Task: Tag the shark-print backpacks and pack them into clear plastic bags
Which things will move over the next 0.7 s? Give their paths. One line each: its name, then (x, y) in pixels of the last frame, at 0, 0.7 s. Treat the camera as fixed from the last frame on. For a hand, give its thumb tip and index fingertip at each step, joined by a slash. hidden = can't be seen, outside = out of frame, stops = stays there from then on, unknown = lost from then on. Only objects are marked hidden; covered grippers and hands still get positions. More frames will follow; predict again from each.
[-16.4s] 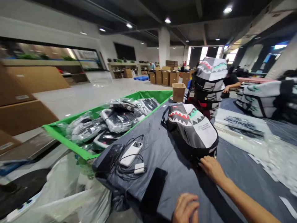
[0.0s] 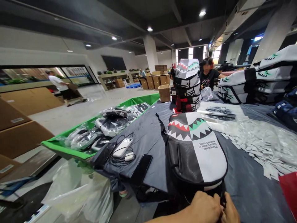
left hand: (222, 212)/(214, 208) (224, 203)/(218, 203)
right hand: (220, 200)/(220, 191) (224, 198)/(225, 199)

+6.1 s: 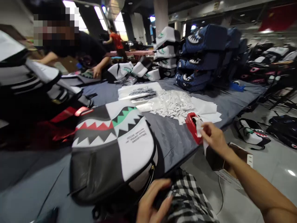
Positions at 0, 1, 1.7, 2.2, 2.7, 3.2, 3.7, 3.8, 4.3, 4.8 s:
white translucent wrapping sheet: (203, 134) outside outside (127, 212) (116, 219) (136, 211) (144, 190) (142, 192) (144, 192) (140, 196)
right hand: (200, 130)/(200, 128) outside (140, 216)/(148, 209) (149, 188)/(151, 187) (153, 190)/(134, 198) (155, 190)/(142, 190) (158, 164)/(159, 167) (155, 163)/(156, 165) (155, 170)/(151, 173) (153, 182)/(148, 184)

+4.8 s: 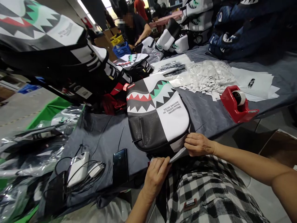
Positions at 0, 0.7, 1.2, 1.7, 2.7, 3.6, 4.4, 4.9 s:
black and white shark-print backpack: (158, 115) (158, 115) (158, 115) (152, 102) (153, 105) (157, 116) (154, 112) (156, 114)
white translucent wrapping sheet: (178, 155) (176, 157) (162, 153) (167, 134) (170, 138) (175, 149) (176, 148) (175, 152)
left hand: (167, 163)/(171, 157) (166, 164)/(166, 163) (150, 156)/(147, 152) (142, 142)/(141, 150) (152, 149)/(158, 153) (167, 159)/(165, 156) (168, 154)/(167, 157) (166, 159)/(161, 164)
right hand: (188, 148)/(183, 148) (186, 153)/(181, 152) (176, 142)/(184, 130) (185, 128)/(190, 125) (189, 126)/(190, 134) (187, 142)/(181, 142) (184, 139)/(182, 141) (185, 139)/(188, 139)

